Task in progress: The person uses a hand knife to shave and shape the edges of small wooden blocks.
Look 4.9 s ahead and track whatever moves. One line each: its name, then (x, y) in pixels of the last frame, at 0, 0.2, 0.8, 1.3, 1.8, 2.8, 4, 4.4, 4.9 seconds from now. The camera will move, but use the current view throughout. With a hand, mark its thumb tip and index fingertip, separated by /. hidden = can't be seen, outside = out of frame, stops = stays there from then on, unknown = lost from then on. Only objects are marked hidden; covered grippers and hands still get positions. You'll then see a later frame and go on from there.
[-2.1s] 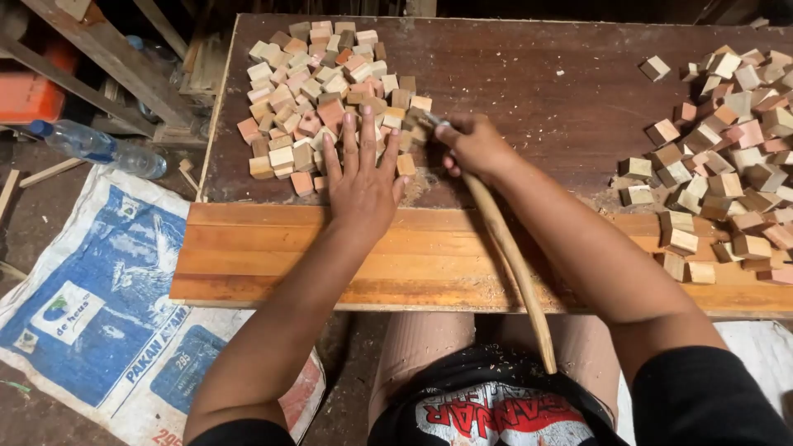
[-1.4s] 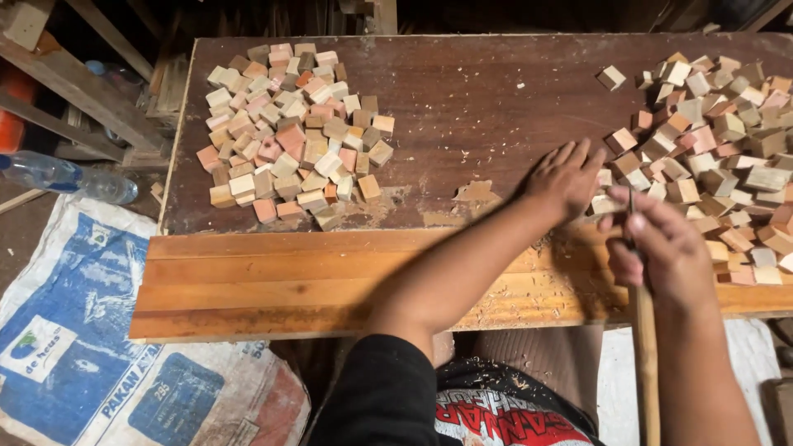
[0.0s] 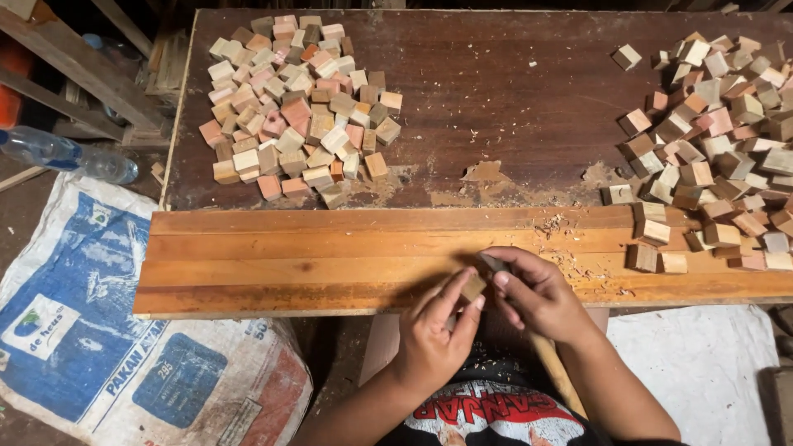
long wooden-handled carving knife: (541, 343) (536, 357) (525, 363) (535, 360) (530, 354) (526, 366) (530, 361) (532, 361) (521, 368)
small brown wooden block: (473, 287) (465, 283) (462, 290) (466, 298) (470, 309) (465, 292) (464, 298) (460, 292) (457, 284)
left hand: (478, 300)/(470, 270) (470, 304)/(468, 267) (459, 315)/(456, 284) (465, 321)/(458, 291) (466, 328)/(464, 300) (463, 319)/(452, 289) (456, 305)/(461, 282) (461, 305)/(448, 272) (458, 306)/(446, 277)
right hand: (497, 280)/(481, 254) (505, 304)/(481, 263) (487, 319)/(467, 284) (505, 311)/(483, 288) (498, 307)/(477, 286) (486, 322)/(466, 283) (496, 313)/(472, 286) (500, 313)/(475, 284) (475, 321)/(465, 273)

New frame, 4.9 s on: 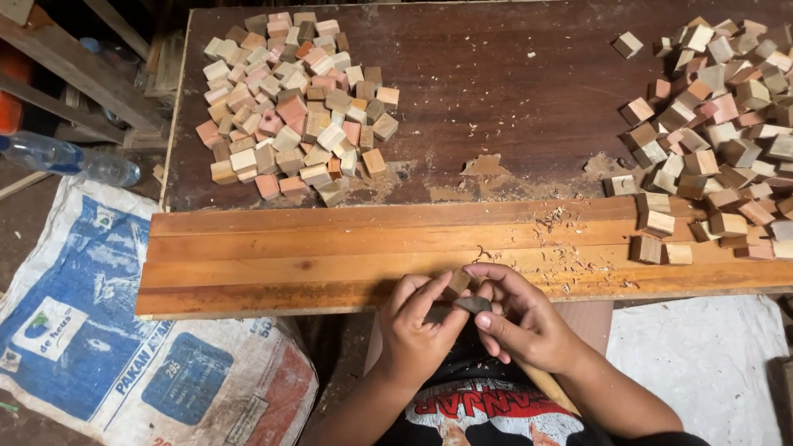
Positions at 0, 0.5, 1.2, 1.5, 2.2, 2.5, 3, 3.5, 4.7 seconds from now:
long wooden-handled carving knife: (525, 365) (533, 357) (531, 361) (528, 363) (530, 364) (535, 357) (527, 367) (526, 364) (525, 349)
small brown wooden block: (458, 281) (462, 287) (460, 292) (464, 296) (466, 302) (470, 292) (463, 294) (461, 291) (483, 327)
left hand: (461, 303)/(448, 274) (464, 301)/(450, 279) (462, 311)/(453, 277) (461, 318)/(454, 286) (462, 323)/(456, 294) (464, 307)/(462, 280) (459, 316)/(452, 283) (460, 313)/(454, 281) (482, 350)/(483, 315)
right hand: (479, 318)/(468, 270) (493, 306)/(478, 270) (494, 313)/(471, 269) (490, 323)/(470, 285) (494, 324)/(473, 295) (501, 311)/(482, 283) (487, 323)/(466, 278) (483, 318)/(464, 282) (484, 301)/(466, 285)

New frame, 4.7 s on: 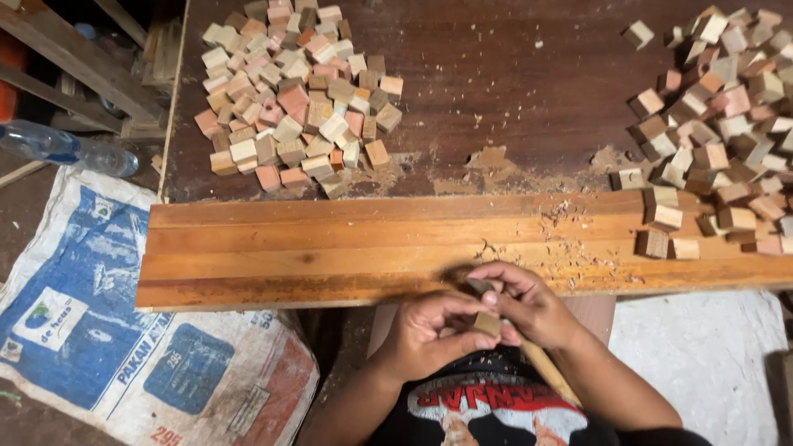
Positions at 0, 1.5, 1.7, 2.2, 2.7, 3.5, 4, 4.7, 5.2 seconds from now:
long wooden-handled carving knife: (528, 347) (667, 347) (617, 343) (542, 346) (551, 353) (549, 354) (541, 355) (536, 367) (540, 360)
small pale wooden block: (627, 178) hidden (555, 219) (484, 256) (486, 279) (473, 288) (467, 289) (465, 296) (472, 308)
left hand: (486, 348)/(487, 312) (614, 186)/(615, 188) (544, 239)/(547, 206) (480, 278)/(473, 252) (482, 295)/(482, 264) (472, 304)/(472, 273) (466, 307)/(465, 274) (476, 323)/(456, 289) (482, 338)/(460, 304)
right hand: (487, 298)/(469, 282) (674, 247)/(663, 215) (597, 266)/(581, 224) (495, 291)/(480, 246) (517, 303)/(494, 260) (517, 302)/(491, 266) (501, 309)/(480, 280) (494, 325)/(467, 277) (501, 318)/(480, 295)

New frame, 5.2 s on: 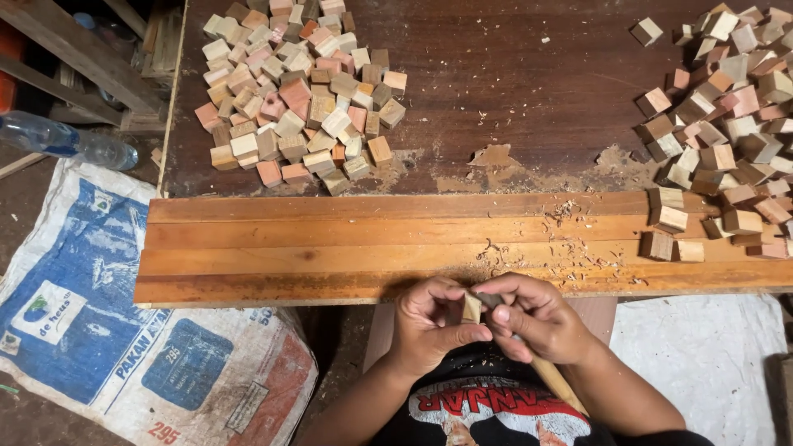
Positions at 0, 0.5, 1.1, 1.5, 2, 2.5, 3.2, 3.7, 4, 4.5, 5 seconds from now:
small pale wooden block: (471, 307) (476, 317) (467, 299) (463, 292) (457, 278) (468, 293) (465, 293) (464, 285) (466, 284) (447, 293) (449, 303)
left hand: (480, 337)/(459, 302) (482, 346)/(468, 305) (464, 315)/(462, 286) (460, 303)/(469, 274) (462, 294)/(448, 270) (471, 305)/(459, 286) (459, 310)/(452, 284) (467, 303)/(464, 268) (463, 310)/(459, 276) (466, 301)/(459, 276) (459, 323)/(450, 300)
right hand: (500, 316)/(479, 293) (502, 302)/(480, 277) (499, 315)/(474, 286) (519, 295)/(495, 264) (482, 313)/(465, 265) (494, 294)/(477, 264) (497, 297)/(474, 271) (504, 304)/(479, 263) (489, 313)/(467, 274) (501, 301)/(477, 273) (483, 321)/(460, 294)

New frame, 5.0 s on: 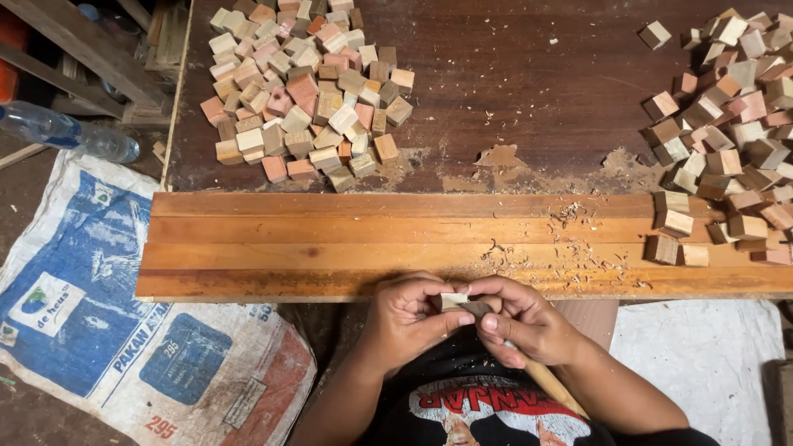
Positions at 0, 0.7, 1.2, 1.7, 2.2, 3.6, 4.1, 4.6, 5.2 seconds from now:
long wooden-handled carving knife: (530, 365) (560, 280) (478, 188) (491, 184) (479, 193) (639, 80) (567, 89) (524, 95) (512, 58)
small pale wooden block: (454, 302) (420, 216) hidden hidden hidden hidden hidden hidden hidden
heap of rough-edged wooden blocks: (726, 136) (726, 136) (726, 136) (726, 136) (754, 113) outside (764, 128) (740, 127) (742, 123)
left hand: (463, 322)/(455, 299) (421, 223)/(410, 210) (409, 159)/(387, 106) (510, 214)/(507, 197) (495, 225)/(488, 206) (642, 105)/(641, 97) (592, 105)/(573, 120) (535, 97)/(532, 98) (523, 59)/(513, 62)
right hand: (487, 320)/(464, 293) (506, 191)/(493, 145) (419, 85)/(420, 55) (568, 22)/outside outside (661, 222)/(714, 174) (701, 73)/(695, 50) (677, 25)/(682, 12) (651, 155)/(659, 128)

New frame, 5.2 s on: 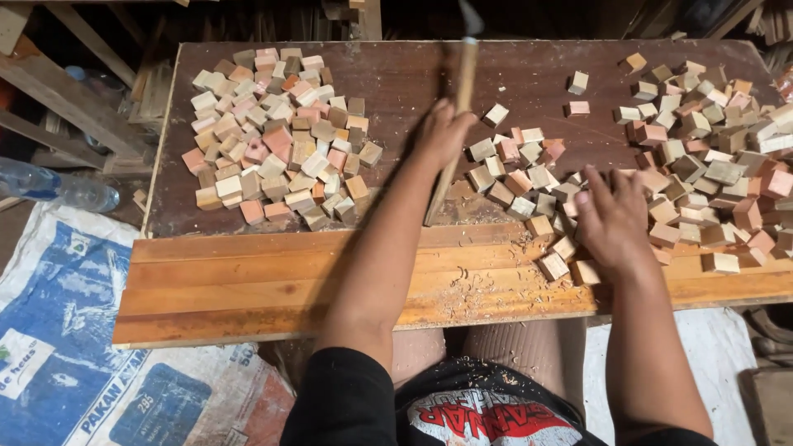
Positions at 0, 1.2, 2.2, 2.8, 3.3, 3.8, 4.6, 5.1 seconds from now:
long wooden-handled carving knife: (460, 111) (576, 364) (506, 393) (527, 390) (509, 396) (501, 383) (499, 398) (508, 390)
small peach wooden block: hidden (491, 253) (431, 311) (440, 326) (437, 328) (430, 320) (432, 335) (447, 351)
heap of rough-edged wooden blocks: (644, 164) (618, 176) stops
left hand: (468, 112)/(461, 114) (511, 264)/(507, 249) (432, 330)/(421, 309) (445, 338)/(439, 313) (434, 351)/(427, 322) (434, 341)/(424, 308) (437, 362)/(418, 333) (451, 375)/(431, 343)
right hand: (580, 192)/(587, 168) (571, 306)/(551, 321) (453, 344)/(436, 303) (492, 333)/(469, 293) (466, 354)/(443, 321) (462, 336)/(438, 301) (459, 365)/(435, 321) (470, 350)/(444, 307)

